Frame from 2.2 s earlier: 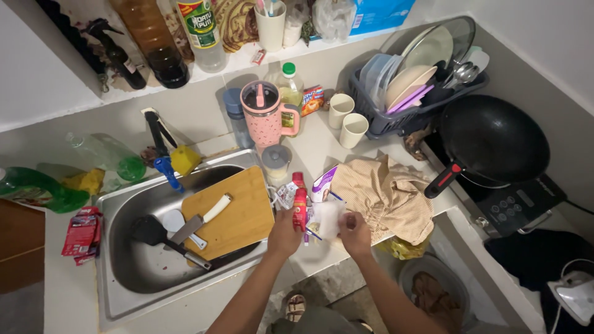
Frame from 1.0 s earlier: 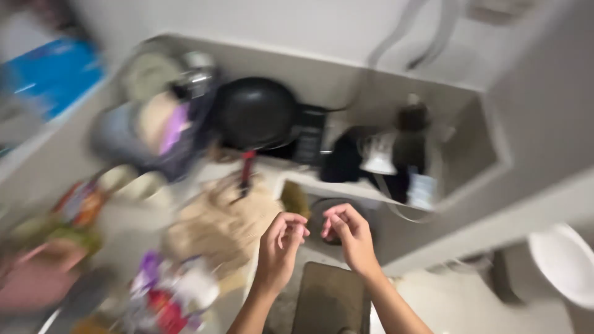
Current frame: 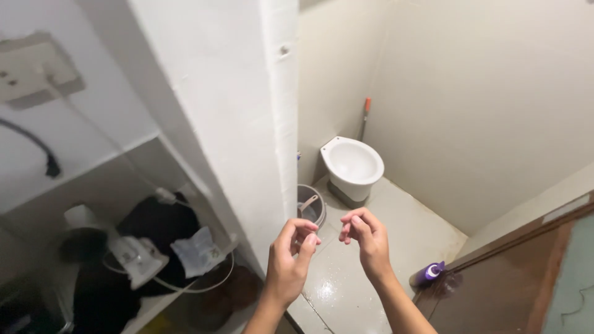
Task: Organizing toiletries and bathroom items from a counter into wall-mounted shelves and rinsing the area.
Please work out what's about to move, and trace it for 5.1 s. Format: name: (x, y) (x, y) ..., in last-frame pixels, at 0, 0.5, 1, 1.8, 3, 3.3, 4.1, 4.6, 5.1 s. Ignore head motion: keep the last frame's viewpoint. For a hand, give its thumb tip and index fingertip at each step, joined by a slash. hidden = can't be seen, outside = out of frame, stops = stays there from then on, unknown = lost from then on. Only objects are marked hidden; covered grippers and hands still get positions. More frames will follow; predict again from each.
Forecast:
pink plastic water dipper: (301, 211) (301, 211) (301, 211) (301, 211) (301, 211) (301, 211) (292, 210) (294, 205) (296, 170)
left hand: (314, 235)/(315, 231) (372, 190)/(373, 189) (384, 137)/(385, 138) (347, 95)/(348, 97) (308, 171)/(304, 171) (303, 184)/(299, 185) (299, 192)/(293, 193) (300, 189)/(295, 190) (298, 171)/(290, 170)
right hand: (356, 218)/(345, 222) (410, 181)/(399, 184) (416, 131)/(407, 135) (368, 84)/(365, 90) (313, 166)/(314, 168) (309, 178)/(307, 176) (307, 198)/(306, 192) (304, 199)/(307, 201) (315, 164)/(317, 168)

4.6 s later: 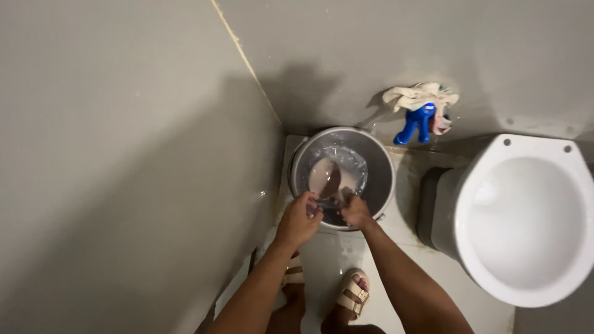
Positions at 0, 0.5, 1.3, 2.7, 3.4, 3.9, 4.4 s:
pink plastic water dipper: (329, 179) (346, 178) outside hidden hidden hidden hidden
left hand: (321, 212)/(317, 200) (329, 223)/(322, 196) unknown
right hand: (337, 201)/(339, 206) (379, 258)/(373, 263) unknown

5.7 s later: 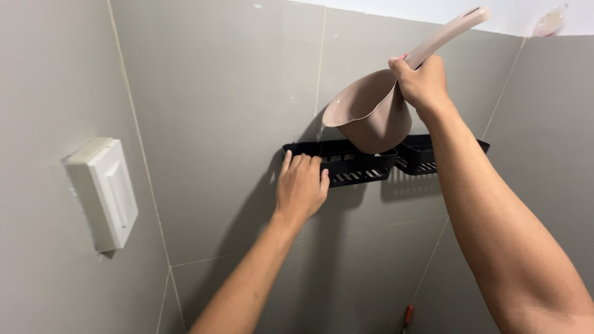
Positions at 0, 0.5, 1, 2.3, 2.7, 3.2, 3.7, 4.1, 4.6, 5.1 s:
pink plastic water dipper: (369, 111) (399, 114) (417, 121) (423, 122) (418, 121) (391, 120) (396, 123) (373, 122) (348, 118) (400, 118)
left hand: (324, 167)/(317, 157) (344, 184)/(351, 170) (326, 228)/(332, 227) (317, 223)/(319, 219) (325, 213)/(327, 209) (314, 215)/(317, 211) (313, 219)/(315, 215) (305, 216)/(309, 213) (301, 217)/(305, 215) (329, 226)/(332, 226)
right hand: (393, 61)/(397, 67) (417, 63)/(422, 67) (432, 69)/(439, 72) (437, 70)/(443, 69) (430, 69)/(436, 69) (405, 66)/(409, 65) (405, 70)/(409, 69) (382, 68)/(385, 68) (356, 61)/(361, 59) (407, 63)/(412, 58)

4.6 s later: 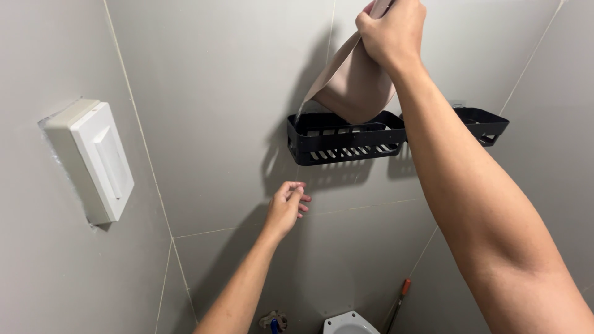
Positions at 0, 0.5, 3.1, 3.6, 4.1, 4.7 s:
pink plastic water dipper: (353, 83) (411, 84) hidden (422, 77) (423, 71) (424, 64)
left hand: (299, 188)/(304, 185) (328, 197)/(331, 196) (307, 209)/(310, 216) (320, 206)/(323, 214) (332, 208)/(333, 211) (336, 205)/(337, 208)
right hand: (365, 15)/(371, 13) (424, 18)/(430, 12) unknown

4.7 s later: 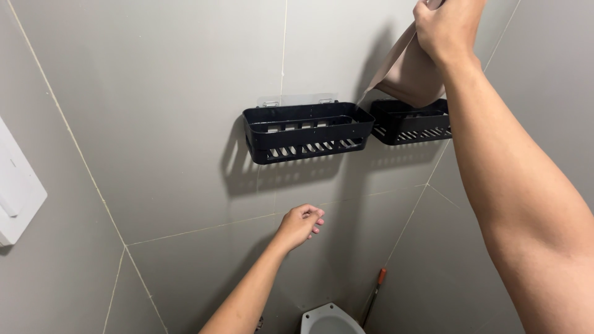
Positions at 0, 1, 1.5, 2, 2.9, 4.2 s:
pink plastic water dipper: (408, 71) (402, 77) hidden hidden outside outside
left hand: (320, 212)/(322, 215) (326, 201)/(328, 199) (316, 202)/(317, 198) (303, 230)/(307, 226) outside outside
right hand: (426, 8)/outside (406, 17)/(412, 9) unknown

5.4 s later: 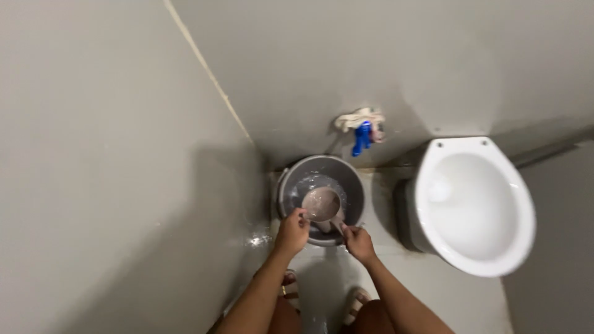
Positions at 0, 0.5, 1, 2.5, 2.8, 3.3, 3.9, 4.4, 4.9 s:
pink plastic water dipper: (322, 206) (398, 235) outside hidden hidden hidden hidden hidden hidden
left hand: (308, 220)/(306, 211) (338, 219)/(324, 195) outside/(468, 257) unknown
right hand: (343, 224)/(343, 238) (466, 315)/outside outside unknown

